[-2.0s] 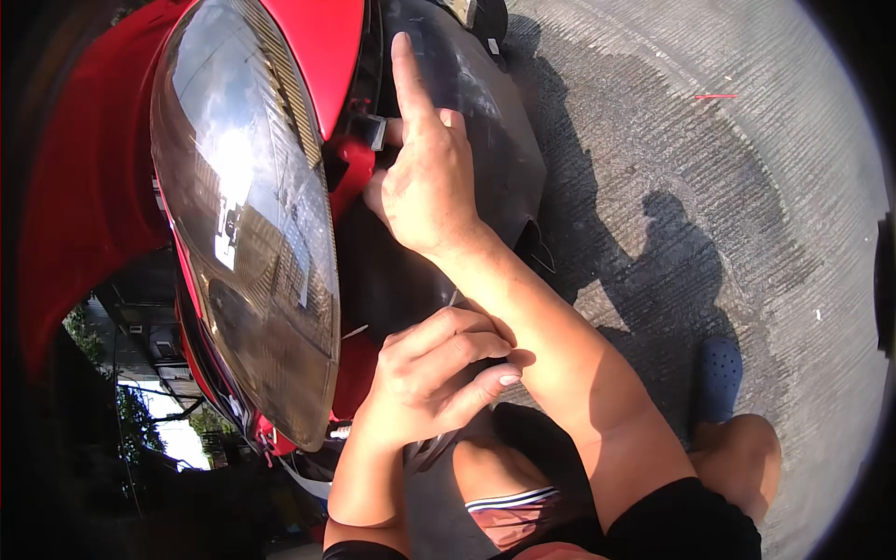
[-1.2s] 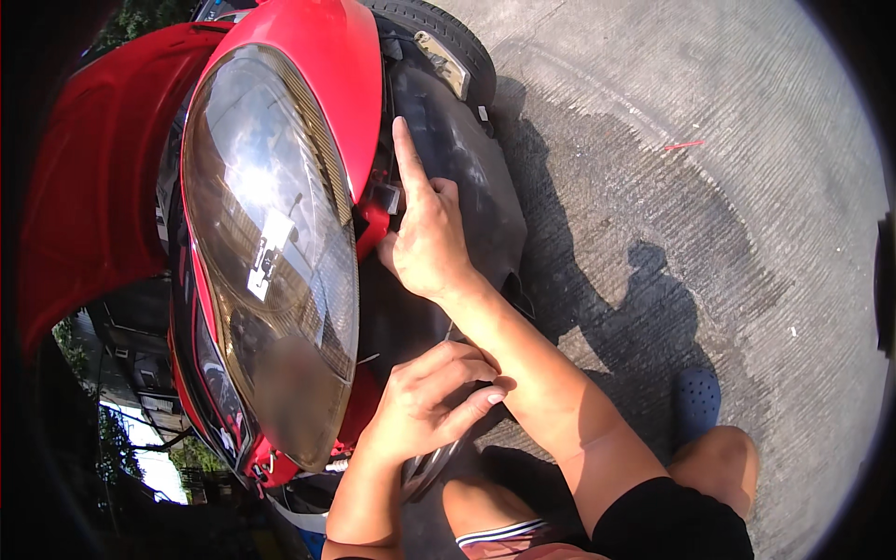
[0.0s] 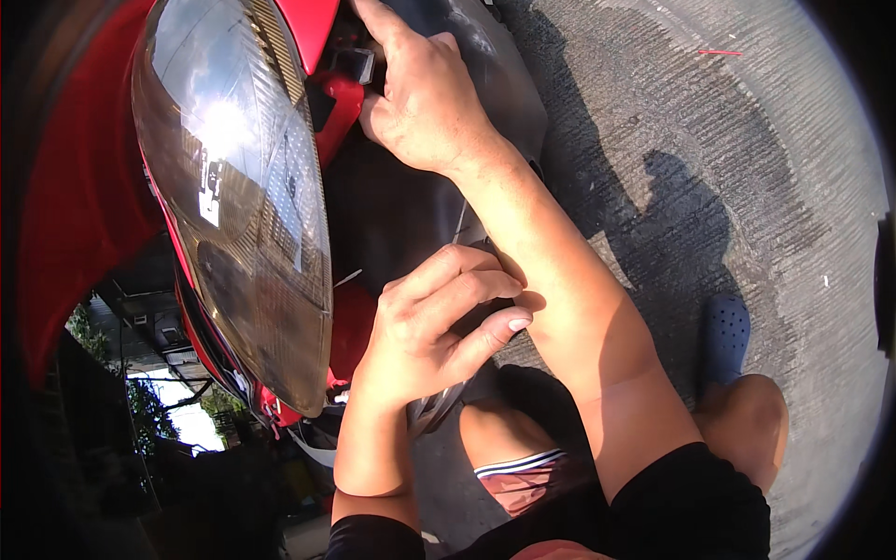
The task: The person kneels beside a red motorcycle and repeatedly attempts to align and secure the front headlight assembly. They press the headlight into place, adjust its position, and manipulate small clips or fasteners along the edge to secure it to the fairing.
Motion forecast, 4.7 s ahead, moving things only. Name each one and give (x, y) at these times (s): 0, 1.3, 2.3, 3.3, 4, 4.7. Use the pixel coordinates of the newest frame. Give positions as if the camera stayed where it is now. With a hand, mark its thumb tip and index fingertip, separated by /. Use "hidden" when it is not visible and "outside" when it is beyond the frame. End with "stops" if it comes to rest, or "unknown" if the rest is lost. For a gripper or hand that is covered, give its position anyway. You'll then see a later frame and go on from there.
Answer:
left hand: (524, 311)/(516, 290) (532, 332)/(514, 292) (536, 334)/(525, 310) (527, 319)/(524, 293) (520, 312)/(504, 298) (350, 222)/(348, 154)
right hand: (375, 95)/outside (368, 81)/outside (363, 100)/(397, 3) (371, 108)/outside (384, 109)/outside (376, 98)/(421, 28)

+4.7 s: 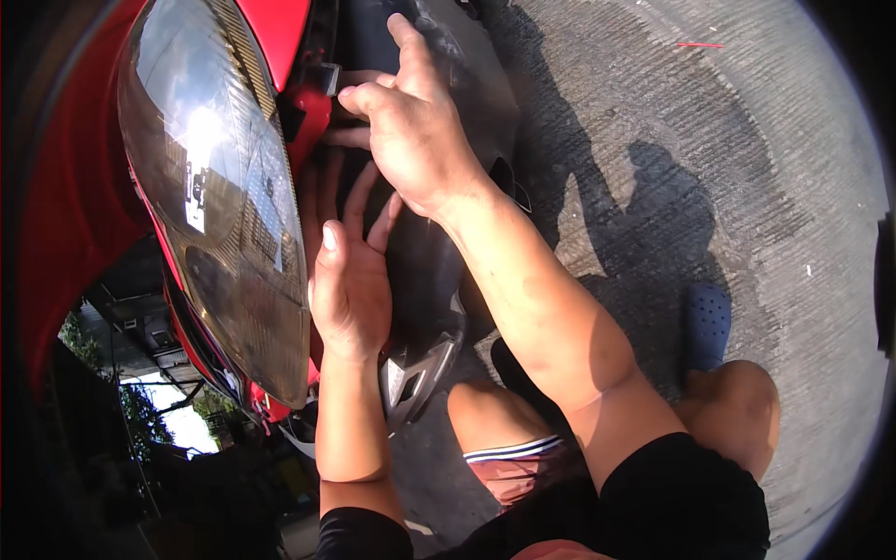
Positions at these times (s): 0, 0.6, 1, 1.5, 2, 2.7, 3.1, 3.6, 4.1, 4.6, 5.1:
left hand: (324, 220)/(323, 154) (330, 151)/(331, 95) (324, 157)/(324, 106) (330, 162)/(344, 110) (326, 169)/(348, 123) (322, 163)/(346, 101) (311, 153)/(338, 97) (305, 151)/(336, 116) (286, 144)/(323, 95) (308, 148)/(345, 91) (303, 148)/(331, 92)
right hand: (348, 101)/(394, 30) (378, 67)/(437, 26) (323, 95)/(391, 33) (314, 116)/(375, 21) (327, 138)/(370, 21) (335, 100)/outside (343, 89)/outside (345, 95)/(355, 22) (339, 89)/(344, 6) (326, 83)/outside (326, 87)/outside

